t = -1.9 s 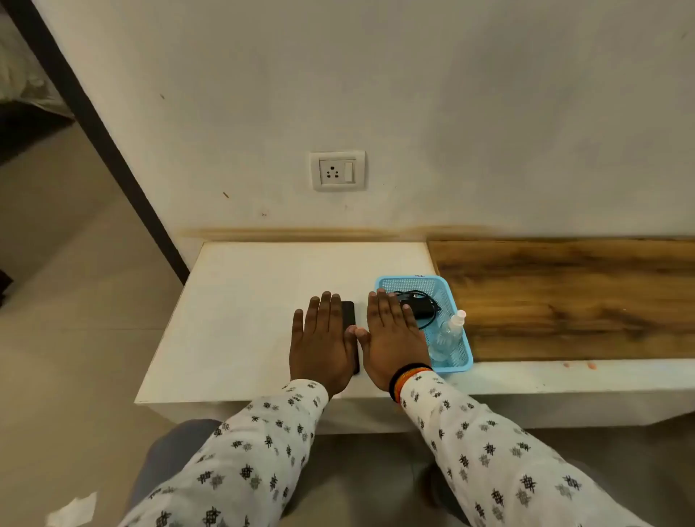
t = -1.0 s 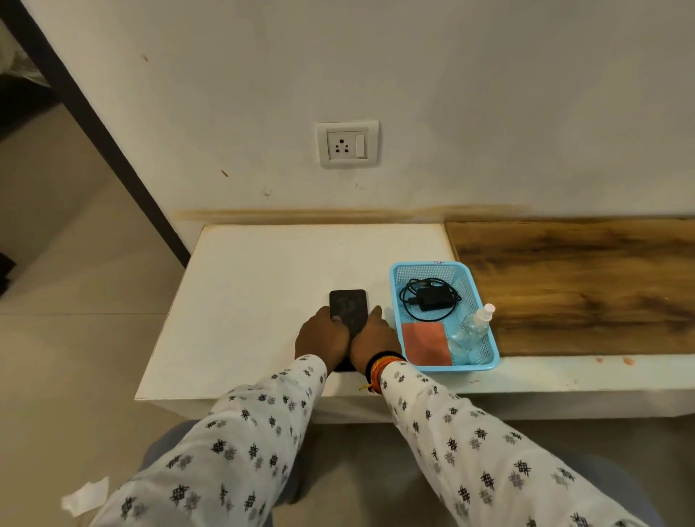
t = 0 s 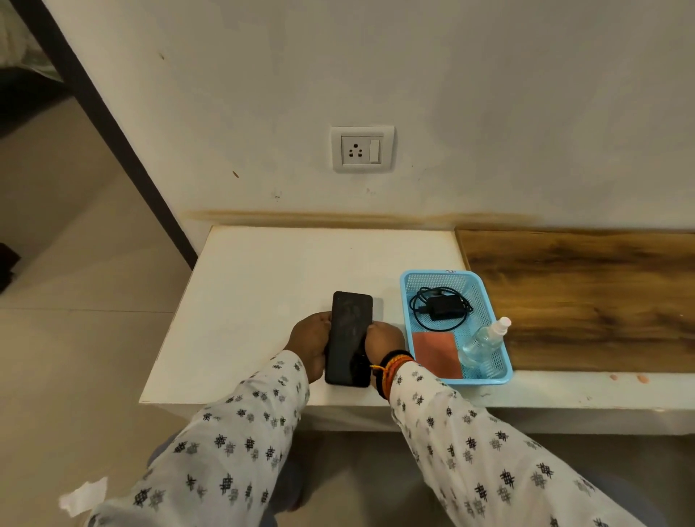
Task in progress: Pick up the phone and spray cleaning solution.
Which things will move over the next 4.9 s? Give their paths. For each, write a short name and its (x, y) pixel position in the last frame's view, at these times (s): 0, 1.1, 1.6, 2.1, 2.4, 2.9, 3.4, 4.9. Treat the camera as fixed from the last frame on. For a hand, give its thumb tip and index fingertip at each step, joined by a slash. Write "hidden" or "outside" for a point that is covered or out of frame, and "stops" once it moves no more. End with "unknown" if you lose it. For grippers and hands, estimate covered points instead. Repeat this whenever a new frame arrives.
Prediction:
black smartphone: (350, 338) (426, 171) (438, 196) (453, 237) (460, 267) (441, 285) (434, 288) (356, 153)
small clear spray bottle: (484, 343) (484, 343) (484, 343) (484, 343) (484, 343) (484, 343) (482, 345) (487, 171)
left hand: (337, 328)/(350, 325) (360, 143)/(440, 184) (373, 151)/(453, 198) (404, 197)/(469, 243) (420, 230)/(485, 276) (406, 258)/(459, 296) (399, 264)/(447, 297) (288, 111)/(393, 168)
right hand: (375, 333)/(368, 334) (469, 158)/(446, 120) (478, 178)/(452, 147) (490, 227)/(468, 202) (492, 255)/(471, 236) (526, 295)/(516, 275) (491, 348)/(494, 324) (492, 144)/(499, 66)

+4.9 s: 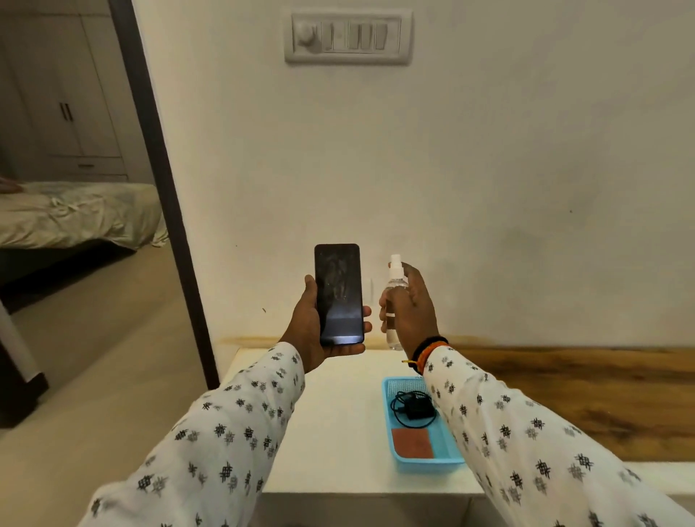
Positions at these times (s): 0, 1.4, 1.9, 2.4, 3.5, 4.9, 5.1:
black smartphone: (339, 294) (349, 299) (348, 302) (345, 302) (338, 298) (320, 300) (317, 298)
small clear spray bottle: (396, 301) (375, 303) (376, 307) (364, 329) (366, 369) (362, 388) (353, 398)
left hand: (311, 278)/(359, 301) (324, 282)/(362, 299) (322, 286)/(357, 303) (316, 286)/(361, 298) (310, 285)/(347, 296) (293, 287)/(341, 303) (291, 286)/(336, 303)
right hand: (393, 290)/(389, 264) (357, 296)/(359, 250) (357, 297)/(361, 255) (345, 322)/(347, 276) (343, 354)/(344, 319) (347, 385)/(354, 369) (339, 395)/(347, 383)

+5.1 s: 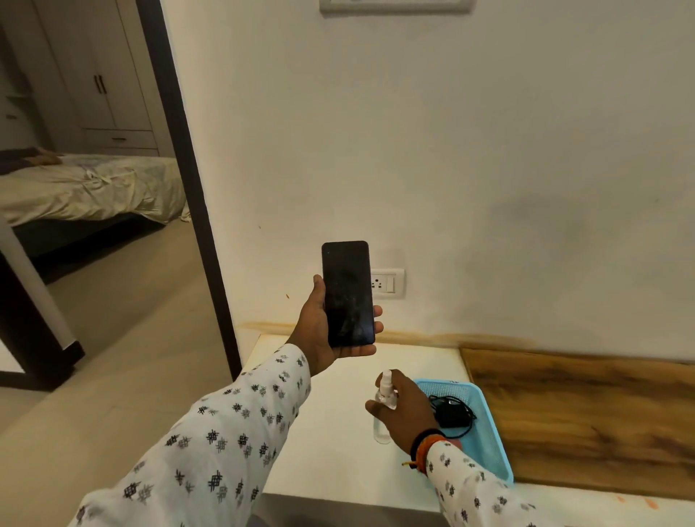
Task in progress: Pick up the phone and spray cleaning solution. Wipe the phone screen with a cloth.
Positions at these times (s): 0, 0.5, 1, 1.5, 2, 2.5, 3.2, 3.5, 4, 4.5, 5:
black smartphone: (349, 293) (351, 298) (356, 305) (369, 316) (383, 328) (415, 351) (449, 373) (448, 374) (440, 367) (409, 293) (372, 283)
small clear spray bottle: (384, 407) (380, 425) (380, 430) stops
orange cleaning cloth: (447, 451) (447, 451) (447, 451) (447, 451) (447, 451) (447, 451) (447, 451) (444, 458) (452, 447) (474, 314) (415, 255)
left hand: (319, 279)/(369, 299) (324, 283)/(372, 303) (329, 289)/(376, 311) (342, 301)/(388, 323) (356, 313)/(401, 334) (389, 334)/(433, 358) (425, 355)/(470, 383) (424, 357)/(470, 384) (415, 352)/(460, 377) (382, 277)/(433, 301) (341, 262)/(398, 283)
right hand: (368, 403)/(378, 389) (376, 415)/(374, 408) (378, 417)/(375, 410) (374, 421)/(376, 412) (377, 417)/(380, 408) (422, 416)/(427, 416) (468, 453)/(458, 444) (455, 448)/(457, 438) (444, 424)/(453, 432) (478, 321)/(476, 306) (427, 255)/(418, 236)

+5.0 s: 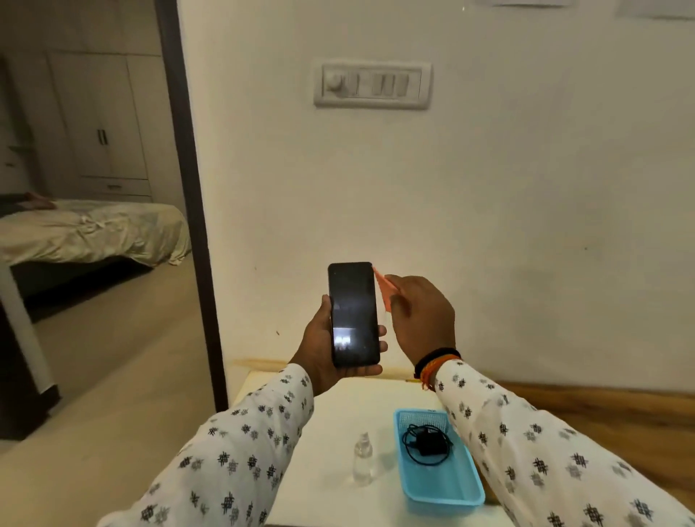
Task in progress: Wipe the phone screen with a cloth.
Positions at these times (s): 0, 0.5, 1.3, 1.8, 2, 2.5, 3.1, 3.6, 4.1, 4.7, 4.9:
black smartphone: (354, 314) (351, 320) (362, 325) (347, 322) (355, 328) (344, 323) (360, 335) (349, 326) (345, 310) stops
orange cleaning cloth: (387, 290) (353, 311) (356, 294) (343, 321) (347, 292) (344, 334) (334, 303) (362, 304) (342, 346) (362, 344) (348, 348)
left hand: (329, 297)/(375, 314) (325, 301)/(367, 317) (337, 305)/(379, 325) (323, 304)/(364, 319) (332, 310)/(370, 328) (318, 305)/(361, 323) (336, 320)/(372, 333) (327, 307)/(371, 329) (320, 296)/(364, 313) stops
right hand: (396, 290)/(390, 276) (350, 340)/(347, 312) (359, 308)/(351, 292) (345, 360)/(343, 326) (350, 313)/(349, 294) (349, 364)/(346, 335) (334, 315)/(331, 300) (366, 321)/(365, 302) (339, 369)/(332, 346) (360, 363)/(361, 345) (343, 371)/(344, 350)

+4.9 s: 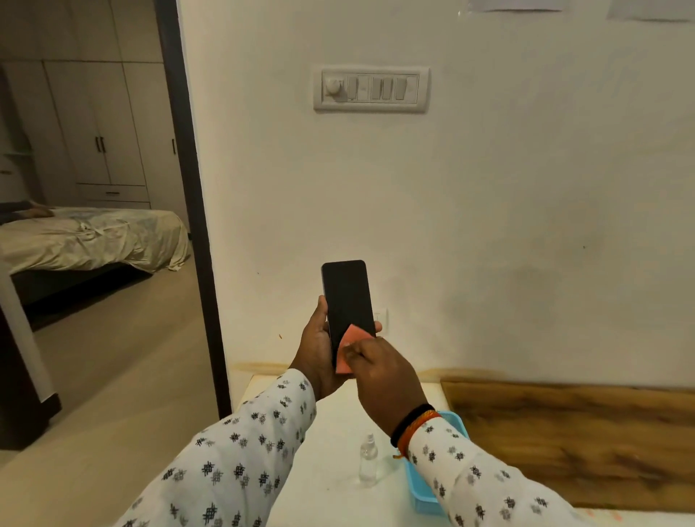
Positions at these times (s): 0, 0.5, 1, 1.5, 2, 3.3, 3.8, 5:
black smartphone: (349, 312) (343, 314) (344, 317) (346, 311) (339, 315) (366, 319) (363, 317) (367, 327)
orange cleaning cloth: (355, 349) (390, 356) (387, 347) (355, 361) (397, 351) (357, 316) (352, 315) (347, 295)
left hand: (322, 299)/(369, 315) (312, 301)/(359, 313) (318, 303)/(363, 314) (320, 300)/(369, 314) (312, 303)/(355, 315) (346, 307)/(380, 314) (340, 303)/(377, 312) (347, 312)/(384, 323)
right hand: (349, 372)/(349, 351) (391, 374)/(384, 354) (392, 361)/(389, 342) (344, 384)/(346, 366) (402, 367)/(395, 351) (353, 329)/(352, 314) (347, 335)/(347, 318) (352, 314)/(343, 299)

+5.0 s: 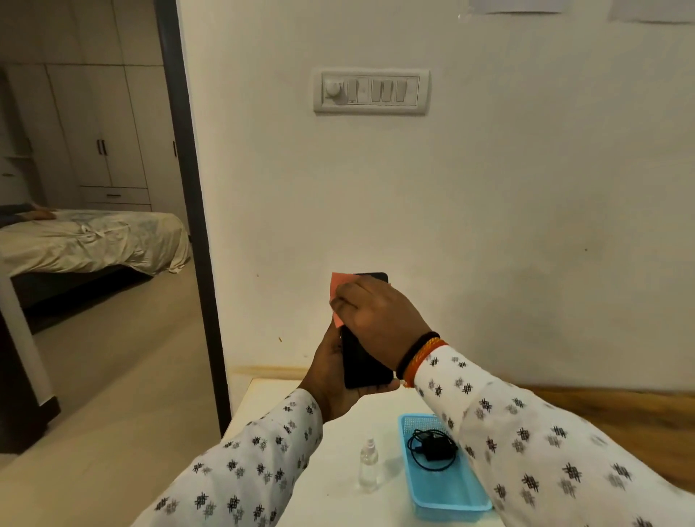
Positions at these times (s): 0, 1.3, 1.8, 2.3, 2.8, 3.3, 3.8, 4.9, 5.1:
black smartphone: (366, 330) (345, 327) (354, 332) (354, 328) (355, 325) (347, 317) (358, 329) (355, 338) (356, 341)
orange cleaning cloth: (346, 298) (366, 372) (377, 335) (365, 336) (354, 338) (349, 325) (346, 311) (357, 324) (354, 334)
left hand: (346, 315)/(384, 327) (317, 312)/(366, 326) (327, 315)/(376, 330) (326, 312)/(373, 323) (325, 310)/(373, 319) (318, 302)/(364, 308) (330, 312)/(369, 319) (329, 320)/(371, 330) (332, 322)/(370, 331)
right hand: (351, 317)/(343, 302) (371, 396)/(356, 379) (379, 324)/(385, 301) (372, 361)/(373, 321) (381, 366)/(366, 323) (367, 355)/(364, 309) (359, 335)/(353, 291) (367, 355)/(366, 306) (368, 361)/(363, 317)

